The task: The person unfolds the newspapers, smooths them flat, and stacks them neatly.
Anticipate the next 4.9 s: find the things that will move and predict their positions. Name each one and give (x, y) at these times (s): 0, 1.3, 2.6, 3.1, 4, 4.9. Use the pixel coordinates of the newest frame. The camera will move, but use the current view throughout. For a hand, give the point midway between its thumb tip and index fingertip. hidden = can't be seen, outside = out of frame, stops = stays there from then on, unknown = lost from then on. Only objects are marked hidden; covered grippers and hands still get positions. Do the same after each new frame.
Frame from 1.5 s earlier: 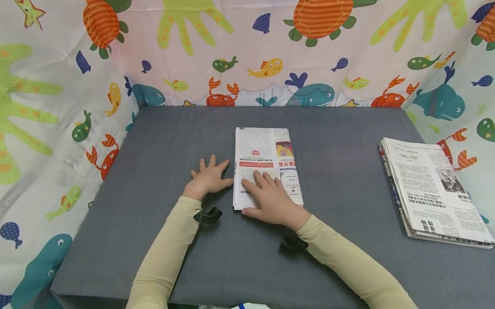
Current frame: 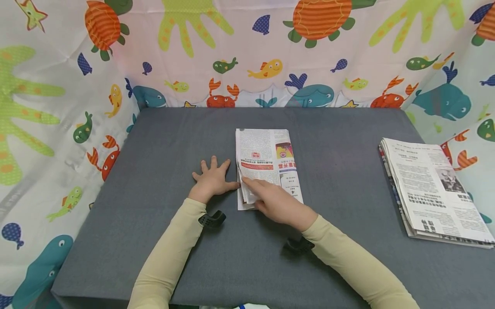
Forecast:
newspaper with a red and orange page: (268, 168) (269, 166) (295, 168) (289, 169) stops
left hand: (236, 171) (236, 171) (234, 170) (230, 169) (226, 166) (255, 176)
right hand: (251, 190) (294, 160) (357, 183) (350, 190) (357, 182) (310, 165)

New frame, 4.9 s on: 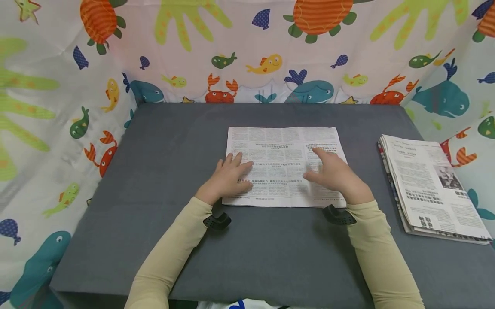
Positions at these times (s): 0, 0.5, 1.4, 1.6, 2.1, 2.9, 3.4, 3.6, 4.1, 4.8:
newspaper with a red and orange page: (284, 166) (286, 166) (286, 167) (285, 167) (280, 167) (274, 165) stops
left hand: (254, 172) (258, 178) (258, 181) (259, 184) (265, 201) (278, 216) (275, 212) (274, 213) (273, 210) (279, 208)
right hand: (309, 162) (300, 180) (297, 179) (297, 175) (289, 159) (267, 151) unknown

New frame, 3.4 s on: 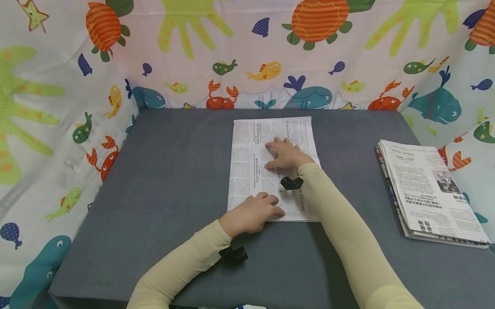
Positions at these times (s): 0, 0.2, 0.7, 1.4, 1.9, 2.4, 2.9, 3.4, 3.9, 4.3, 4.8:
left hand: (275, 216) (274, 216) (273, 214) (279, 212) (279, 212) (281, 212) (282, 211) (279, 204) (269, 199) (262, 193) (247, 185)

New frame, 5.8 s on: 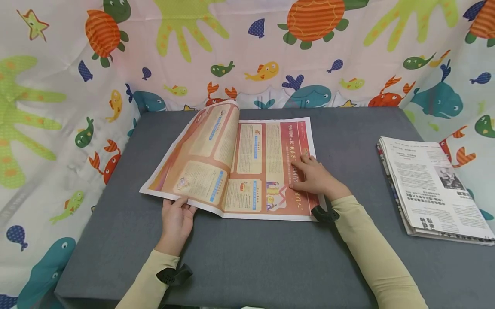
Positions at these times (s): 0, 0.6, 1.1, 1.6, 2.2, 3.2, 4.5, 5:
newspaper with a red and orange page: (236, 167) (229, 167) (229, 167) (229, 167) (229, 167) (229, 167) (232, 172) (229, 176)
left hand: (184, 189) (174, 197) (142, 197) (174, 158) (233, 170) (234, 170) (235, 176) (237, 184)

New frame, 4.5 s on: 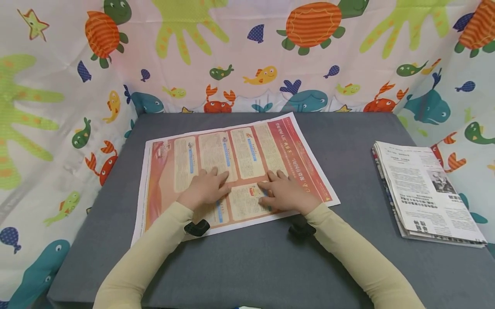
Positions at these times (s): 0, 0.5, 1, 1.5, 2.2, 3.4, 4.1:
newspaper with a red and orange page: (230, 174) (227, 178) (230, 187) (249, 190) (252, 186) stops
left hand: (233, 178) (235, 186) (244, 196) (261, 204) (264, 203) (212, 181) (203, 186)
right hand: (259, 191) (264, 182) (263, 174) (260, 167) (256, 158) stops

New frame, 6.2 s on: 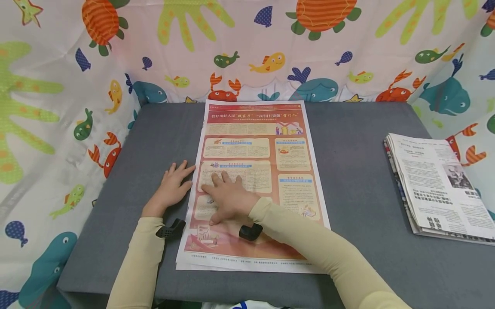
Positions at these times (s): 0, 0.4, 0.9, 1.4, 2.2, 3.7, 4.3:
newspaper with a red and orange page: (254, 177) (254, 176) (256, 178) (257, 179) (271, 179) (258, 179) (254, 179)
right hand: (207, 203) (210, 195) (215, 184) (225, 168) (333, 119) (371, 182) (379, 191)

